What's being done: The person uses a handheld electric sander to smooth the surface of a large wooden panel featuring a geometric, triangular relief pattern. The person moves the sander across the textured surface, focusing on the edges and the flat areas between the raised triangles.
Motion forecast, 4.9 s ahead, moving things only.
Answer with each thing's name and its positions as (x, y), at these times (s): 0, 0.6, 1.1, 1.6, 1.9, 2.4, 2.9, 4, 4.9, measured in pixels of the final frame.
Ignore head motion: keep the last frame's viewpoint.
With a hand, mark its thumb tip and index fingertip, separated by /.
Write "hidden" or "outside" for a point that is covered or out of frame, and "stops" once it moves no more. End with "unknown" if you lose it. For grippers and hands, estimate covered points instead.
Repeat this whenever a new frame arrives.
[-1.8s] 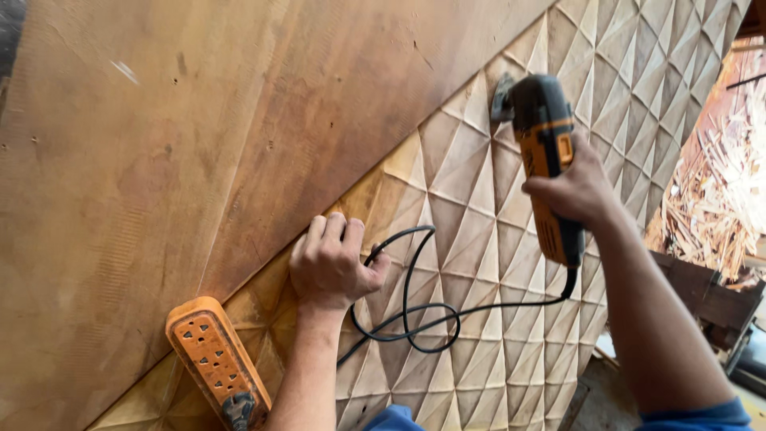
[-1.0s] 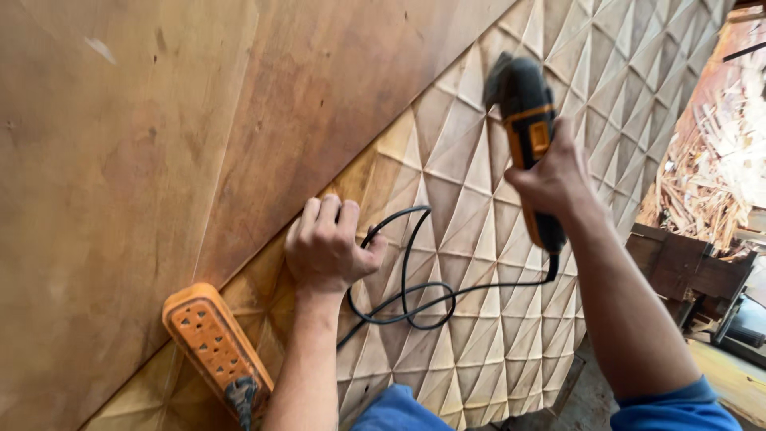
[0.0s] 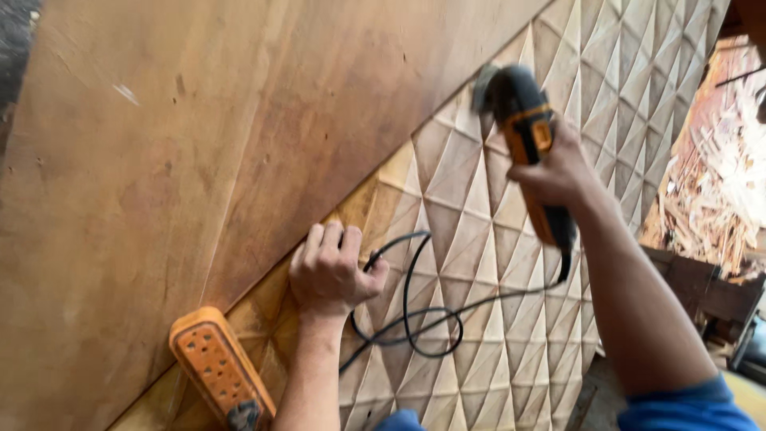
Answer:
orange and black electric sander: (533, 150) (538, 163) (535, 169) (530, 145) (525, 159) (534, 190) (514, 411) outside outside
black power cord: (408, 312) (408, 312) (408, 312) (408, 312) (408, 312) (408, 312) (407, 317) outside (471, 418)
left hand: (377, 255)/(353, 248) (379, 256)/(354, 246) (378, 253)/(353, 246) (377, 251)/(352, 244) (377, 252)/(353, 245) (376, 250)/(356, 240) (370, 247)/(358, 245) outside (486, 405)/(466, 413)
right hand: (513, 173)/(537, 126) (521, 197)/(553, 153) (519, 180)/(545, 136) (509, 172)/(526, 129) (506, 181)/(527, 132) (518, 218)/(548, 180) outside/(501, 399) outside outside/(636, 421)

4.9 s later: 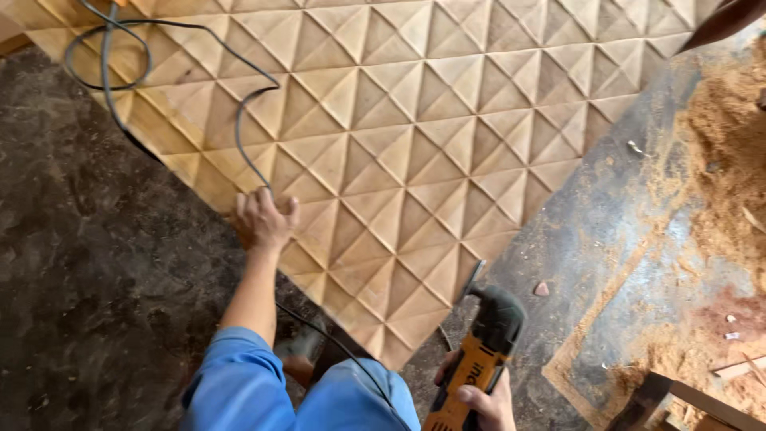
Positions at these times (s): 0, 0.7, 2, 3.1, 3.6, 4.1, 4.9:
orange and black electric sander: (476, 365) (652, 272) outside outside outside outside outside
black power cord: (266, 187) (348, 288) (529, 80) (442, 33) (444, 33) (442, 32) (446, 37)
left hand: (293, 198)/(271, 197) (367, 286)/(366, 292) (537, 65)/(541, 73) (457, 25)/(429, 29) stops
right hand: (467, 390)/(465, 345) (661, 287)/(626, 254) outside outside outside outside outside

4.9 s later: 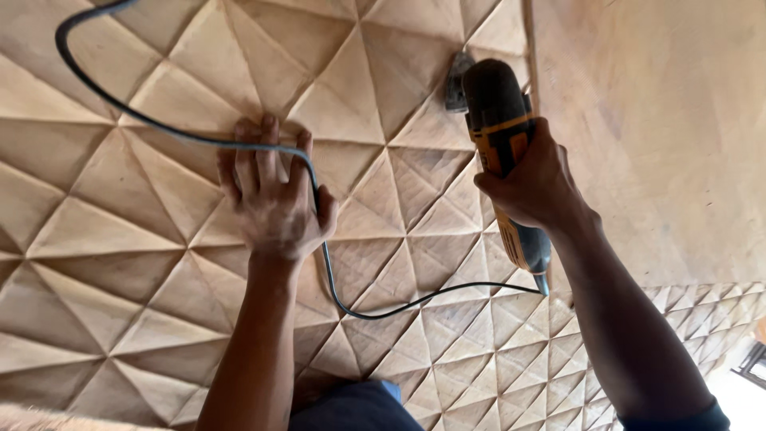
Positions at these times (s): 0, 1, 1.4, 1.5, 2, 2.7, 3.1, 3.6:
orange and black electric sander: (507, 162) (457, 169) (474, 165) (476, 158) (479, 159) (445, 170) (452, 155) (470, 162)
black power cord: (309, 165) (304, 52) (403, 40) (393, 32) stops
left hand: (320, 187)/(304, 134) (279, 90)/(290, 75) (369, 98)/(383, 68) (372, 105)/(385, 70) (368, 92)/(378, 60) (367, 90)/(376, 64) (368, 87)/(377, 58) (366, 90)/(373, 63)
right hand: (486, 168)/(523, 129) (440, 167)/(490, 148) (443, 171)/(492, 150) (444, 169)/(494, 143) (442, 165)/(489, 148) (416, 159)/(464, 148) (415, 157)/(461, 146) (436, 165)/(484, 152)

